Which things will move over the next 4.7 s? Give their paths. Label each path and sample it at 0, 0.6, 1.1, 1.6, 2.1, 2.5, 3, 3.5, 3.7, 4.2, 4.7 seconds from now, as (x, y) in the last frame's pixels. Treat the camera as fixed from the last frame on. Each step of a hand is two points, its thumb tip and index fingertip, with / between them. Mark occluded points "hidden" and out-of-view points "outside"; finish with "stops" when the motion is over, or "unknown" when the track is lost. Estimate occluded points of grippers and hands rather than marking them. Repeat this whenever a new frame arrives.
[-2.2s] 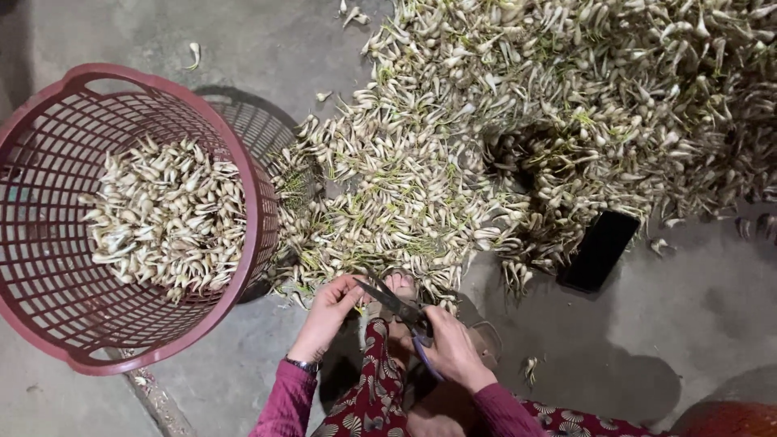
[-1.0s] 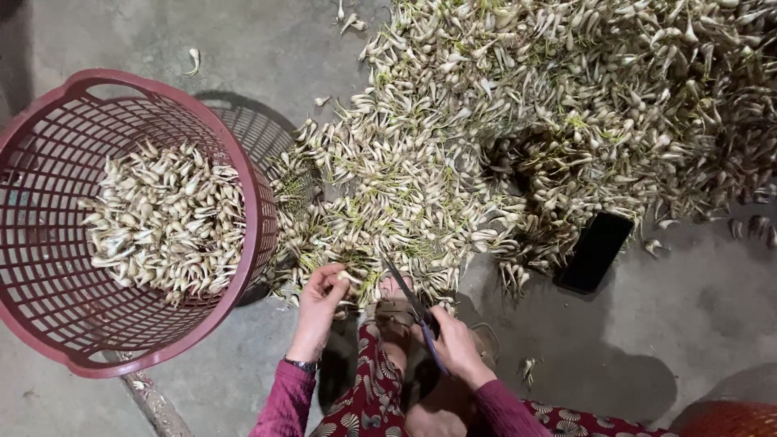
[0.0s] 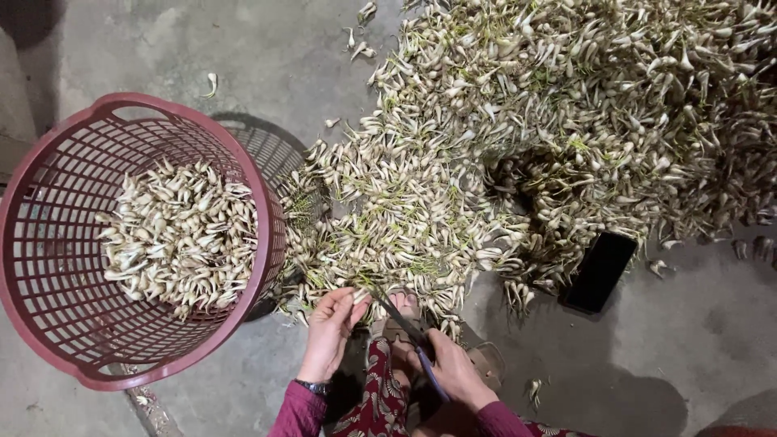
scissors with purple handles: (418, 336) (422, 330) (427, 322) (425, 325) (425, 323) (425, 329) (413, 335) (411, 331) (413, 331) (420, 333) (430, 322)
small white shallot bulb: hidden hidden hidden hidden (336, 285) (345, 290) (359, 294) (364, 296) (365, 295) (368, 297) hidden
left hand: (348, 300)/(353, 290) (330, 294)/(340, 280) (311, 289)/(310, 269) (334, 289)/(320, 291) (336, 294)/(341, 283) (339, 294)/(347, 288) (364, 314)/(367, 310) (354, 302)/(359, 287) (361, 307)/(365, 296) (355, 303)/(361, 291) (344, 275)/(334, 270)
right hand: (411, 355)/(430, 353) (418, 350)/(430, 351) (419, 341)/(438, 344) (416, 341)/(435, 345) (418, 342)/(436, 346) (417, 343)/(435, 345) (402, 361)/(426, 355) (402, 356)/(423, 341) (401, 357)/(423, 342) (416, 352)/(429, 346) (422, 339)/(438, 339)

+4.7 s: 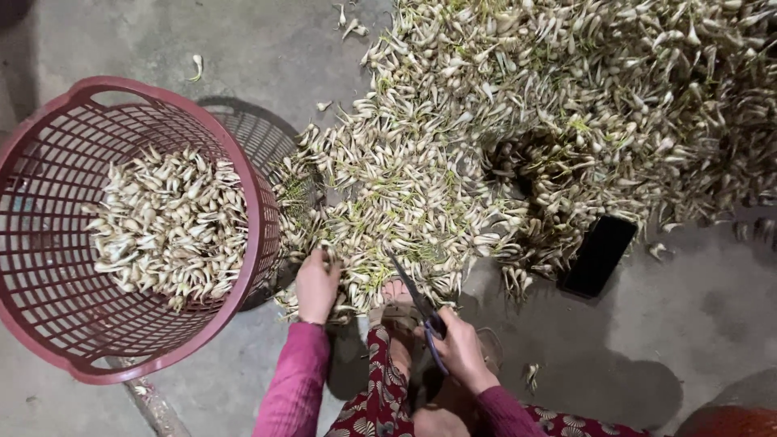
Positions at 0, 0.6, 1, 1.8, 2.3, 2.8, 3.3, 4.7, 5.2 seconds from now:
scissors with purple handles: (426, 312) (424, 316) (423, 315) (421, 314) (422, 315) (410, 322) (426, 311) (437, 306) (436, 308)
small white shallot bulb: hidden hidden hidden hidden hidden (366, 297) (269, 220) hidden hidden
left hand: (338, 265)/(327, 260) (324, 277)/(317, 254) (344, 285)/(340, 252) (291, 284)/(294, 271) (335, 289)/(333, 286) (363, 303)/(362, 302) (306, 248)/(310, 222) (313, 260)/(316, 246) (328, 297)/(323, 272)
right hand: (418, 329)/(434, 328) (413, 334)/(429, 329) (413, 337)/(432, 334) (414, 333)/(434, 333) (412, 336)/(431, 333) (405, 345)/(428, 338) (419, 327)/(434, 330) (427, 320)/(440, 326) (425, 320)/(438, 328)

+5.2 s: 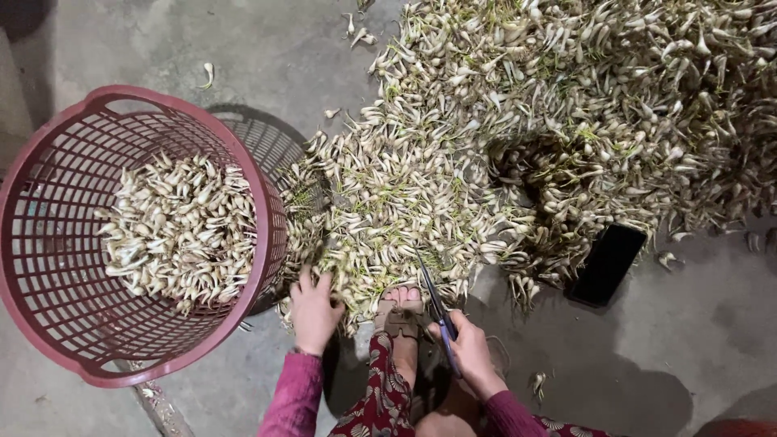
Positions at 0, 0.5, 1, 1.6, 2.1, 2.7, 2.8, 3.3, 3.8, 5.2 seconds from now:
scissors with purple handles: (441, 314) (441, 314) (440, 314) (438, 308) (433, 318) (432, 318) (431, 316) (428, 321) (421, 327) (429, 324)
small white shallot bulb: hidden hidden hidden hidden (352, 255) (202, 245) hidden hidden hidden hidden
small white shallot bulb: hidden hidden hidden hidden hidden hidden (363, 282) (362, 276) (387, 298) hidden
left hand: (332, 303)/(328, 277) (315, 268)/(308, 304) (320, 275)/(329, 253) (335, 224)/(331, 216) (349, 260)/(356, 255) (320, 283)/(329, 267) (351, 286)/(354, 278) (360, 285)/(362, 269) (378, 305)/(382, 289) (328, 292)/(338, 270)
right hand: (430, 326)/(443, 335) (433, 327)/(443, 332) (430, 327)/(444, 335) (432, 327)/(446, 332) (427, 335)/(439, 336) (426, 336)/(437, 332) (426, 336)/(437, 331) (424, 339)/(437, 337) (415, 348)/(436, 350) (421, 343)/(433, 340)

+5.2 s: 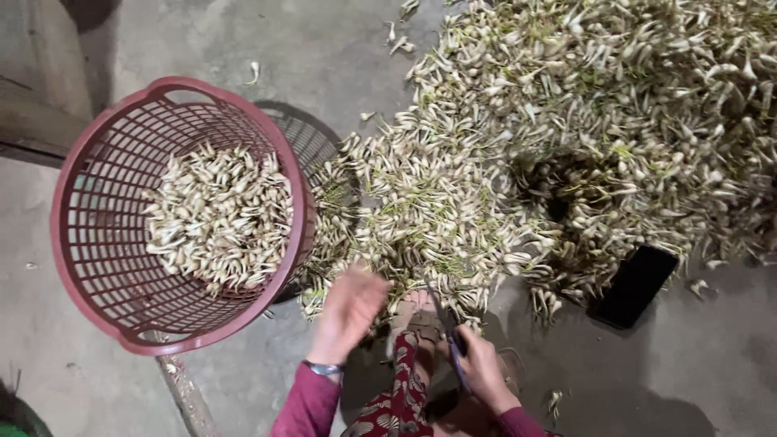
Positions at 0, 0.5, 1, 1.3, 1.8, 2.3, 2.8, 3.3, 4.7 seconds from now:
scissors with purple handles: (449, 329) (451, 316) (450, 318) (446, 317) (438, 330) (437, 329) (453, 322) (444, 329) (432, 332)
small white shallot bulb: hidden hidden hidden hidden (368, 276) (398, 297) hidden hidden hidden
left hand: (358, 285)/(369, 265) (368, 306)/(376, 287) (330, 287)/(331, 285) (349, 275)/(347, 267) (372, 281)/(373, 264) (399, 301)/(402, 286) (332, 261)/(341, 244) (348, 288)/(344, 280) (391, 310)/(398, 304)

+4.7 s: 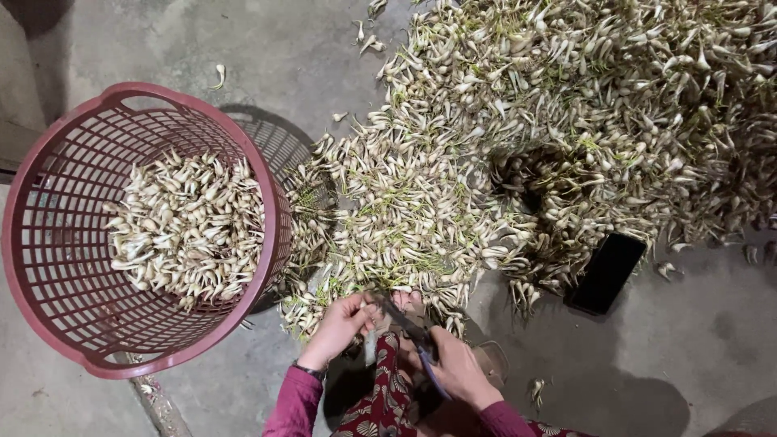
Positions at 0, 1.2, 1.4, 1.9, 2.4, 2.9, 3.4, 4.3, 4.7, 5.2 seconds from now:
scissors with purple handles: (413, 330) (427, 321) (424, 320) (419, 332) (425, 330) (430, 321) (426, 328) (433, 323) (431, 320) (425, 332)
left hand: (371, 311)/(377, 305) (336, 272)/(338, 262) (342, 268)/(344, 252) (357, 284)/(362, 275) (368, 288)/(374, 279) (325, 228)/(318, 226) (364, 270)/(368, 259) (300, 246)/(313, 227) (353, 241)/(354, 228) (381, 287)/(385, 280)
right hand: (410, 354)/(432, 353) (420, 342)/(439, 345) (418, 344)/(438, 345) (412, 351)/(430, 350) (417, 349)/(435, 356) (425, 341)/(442, 346) (418, 345)/(433, 346) (425, 340)/(442, 344) (424, 343)/(443, 345) (417, 349)/(433, 350)

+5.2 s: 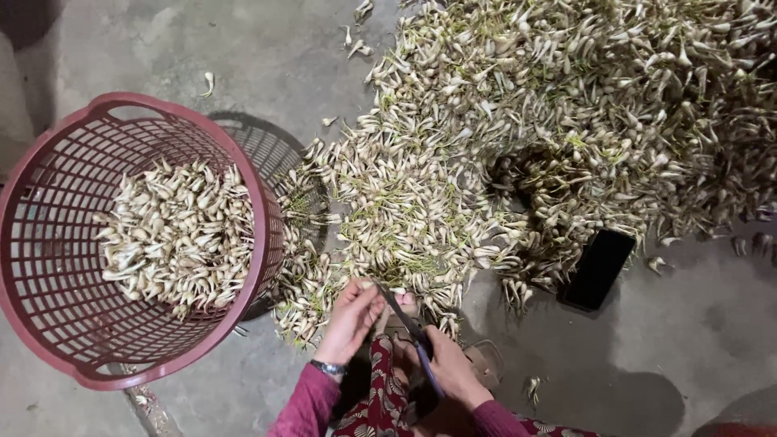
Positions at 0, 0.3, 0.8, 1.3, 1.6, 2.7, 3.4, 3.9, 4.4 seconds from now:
scissors with purple handles: (416, 333) (418, 330) (425, 319) (424, 323) (418, 329) (423, 319) stops
left hand: (371, 289)/(374, 282) (381, 297)/(384, 290) (327, 254)/(327, 246) (330, 272)/(330, 263) (342, 277)/(347, 266) (312, 279)/(305, 255) (342, 257)/(342, 244) (355, 260)/(352, 257) (351, 315)/(362, 279)

